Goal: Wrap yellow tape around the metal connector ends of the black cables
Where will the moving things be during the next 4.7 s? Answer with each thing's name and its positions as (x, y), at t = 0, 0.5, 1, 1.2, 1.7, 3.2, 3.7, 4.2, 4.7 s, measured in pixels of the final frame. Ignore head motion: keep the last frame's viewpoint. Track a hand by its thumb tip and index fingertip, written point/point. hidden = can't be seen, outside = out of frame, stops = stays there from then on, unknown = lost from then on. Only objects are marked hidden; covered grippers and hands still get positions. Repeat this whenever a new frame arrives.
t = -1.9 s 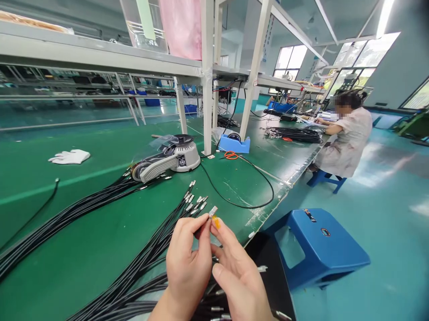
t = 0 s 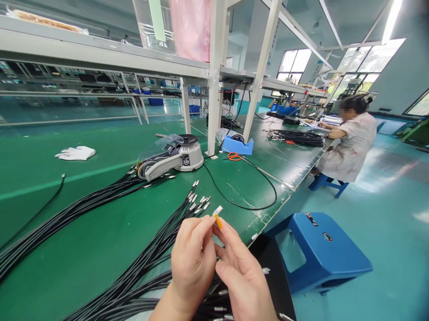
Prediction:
black cable with metal connector: (217, 211) (218, 212) (219, 211) (219, 210) (220, 211) (223, 213) (223, 214) (222, 215) (226, 215)
left hand: (207, 229)/(215, 220) (208, 231)/(218, 221) (208, 230)/(218, 214) (206, 227)/(216, 212) (210, 225)/(216, 215) (223, 220)/(223, 227) (223, 220)/(221, 229) (222, 223)/(221, 233) (226, 223)/(223, 229)
right hand: (218, 261)/(220, 224) (219, 261)/(219, 224) (218, 257)/(220, 221) (218, 255)/(219, 221) (230, 215)/(227, 224) (228, 222)/(225, 227) (229, 222)/(226, 228) (228, 220)/(225, 226) (232, 225)/(232, 232)

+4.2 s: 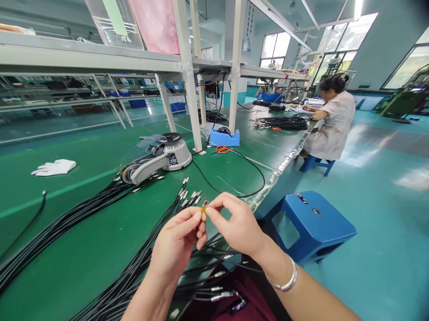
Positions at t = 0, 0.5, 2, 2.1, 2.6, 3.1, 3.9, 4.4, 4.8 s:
small piece of yellow tape: (203, 210) (206, 210) (203, 211) (203, 211) (209, 233) (230, 217) (237, 207) (239, 207) (241, 209)
black cable with metal connector: (204, 206) (208, 206) (204, 207) (205, 207) (209, 233) (232, 216) (234, 207) (236, 208) (238, 210)
left hand: (204, 213)/(204, 222) (207, 213)/(206, 218) (204, 215)/(204, 227) (204, 216)/(204, 226) (207, 234)/(208, 240) (224, 228)/(231, 216) (229, 210)/(225, 199) (237, 213)/(239, 215) (239, 213)/(238, 223)
right hand: (210, 210)/(208, 216) (214, 213)/(214, 220) (211, 211)/(210, 217) (210, 211)/(210, 217) (212, 230)/(207, 229) (237, 212)/(237, 215) (242, 203)/(241, 207) stops

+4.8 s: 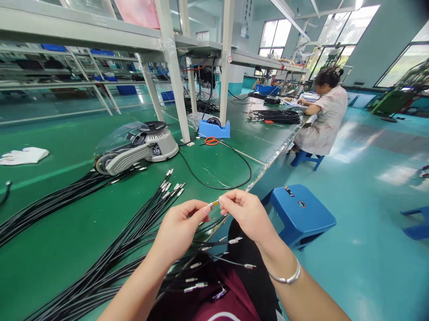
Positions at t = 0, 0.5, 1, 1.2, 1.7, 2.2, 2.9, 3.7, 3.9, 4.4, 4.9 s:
small piece of yellow tape: (216, 203) (221, 206) (221, 206) (219, 208) (219, 213) (221, 217) hidden hidden hidden hidden hidden
black cable with metal connector: (213, 204) (218, 207) (219, 207) (217, 209) (218, 213) (219, 217) (221, 222) (228, 218) (233, 233) hidden hidden
left hand: (213, 207)/(213, 217) (219, 211)/(217, 221) (219, 211)/(217, 223) (217, 212)/(216, 222) (218, 216)/(216, 228) (217, 218)/(215, 236) (220, 223)/(218, 239) (164, 227)/(169, 221) (167, 235)/(170, 229) (155, 234)/(160, 236) (171, 236)/(178, 227)
right hand: (219, 198)/(219, 204) (224, 201)/(224, 206) (223, 200)/(224, 207) (222, 202)/(223, 208) (224, 210)/(223, 215) (225, 213)/(227, 220) (223, 222)/(223, 228) (235, 219)/(232, 218) (237, 234)/(235, 231) (186, 221)/(184, 218) (174, 232)/(175, 236)

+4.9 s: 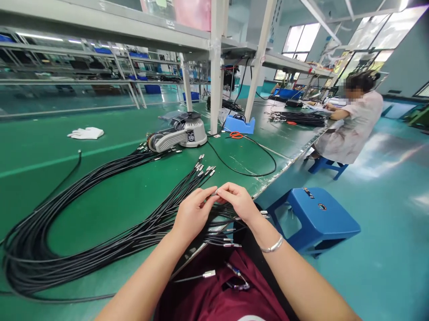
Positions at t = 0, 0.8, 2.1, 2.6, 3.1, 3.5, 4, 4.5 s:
black cable with metal connector: (217, 193) (208, 188) (190, 159) (193, 160) stops
clear plastic tape dispenser cover: (166, 127) (166, 127) (166, 127) (166, 127) (166, 127) (162, 127) (159, 127) (114, 115)
left hand: (214, 195)/(218, 191) (207, 193)/(206, 192) (183, 192)/(182, 179) (190, 200)/(188, 181) (127, 149)/(131, 149) (133, 158)/(136, 158) (129, 155)/(134, 155) (108, 145)/(109, 144)
right hand: (218, 192)/(217, 197) (221, 192)/(218, 190) (232, 220)/(225, 222) (205, 183)/(198, 187) (163, 153)/(162, 156) (181, 121)/(171, 107) (176, 118)/(160, 109) (126, 106)/(90, 93)

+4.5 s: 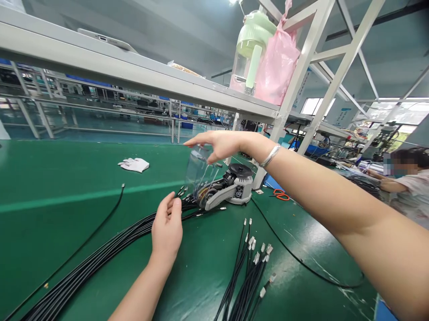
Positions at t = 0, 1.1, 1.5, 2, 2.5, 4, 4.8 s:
clear plastic tape dispenser cover: (200, 171) (163, 232) stops
left hand: (178, 200)/(174, 194) (92, 202)/(112, 197) (103, 203)/(113, 199) (115, 201)/(124, 196) (191, 207)/(195, 205) (215, 189)/(208, 191) (212, 190)/(209, 191)
right hand: (211, 162)/(185, 146) (205, 191)/(204, 192) (202, 196)/(204, 195) (209, 188)/(205, 186) (210, 194)/(202, 192) (215, 188)/(209, 186) (215, 189)/(209, 186)

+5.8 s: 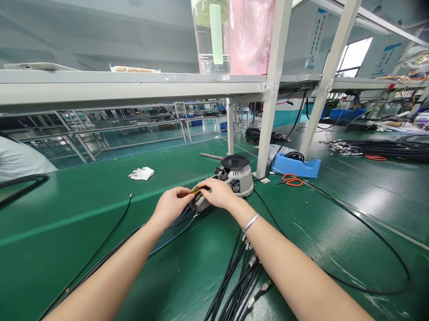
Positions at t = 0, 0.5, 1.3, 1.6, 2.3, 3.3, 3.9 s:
roll of yellow tape: (197, 195) (195, 196) (189, 200) (188, 202) (192, 197) (196, 193) (194, 196)
left hand: (196, 196)/(195, 196) (186, 190)/(188, 190) (189, 208)/(184, 193) (185, 209)/(184, 194) (186, 206)/(184, 193) (196, 182)/(197, 186) (188, 180)/(190, 182)
right hand: (202, 190)/(197, 189) (203, 189)/(197, 185) (190, 197)/(192, 197) (188, 198)/(191, 201) (194, 186)/(195, 186) (199, 182)/(196, 181) (196, 190)/(193, 184)

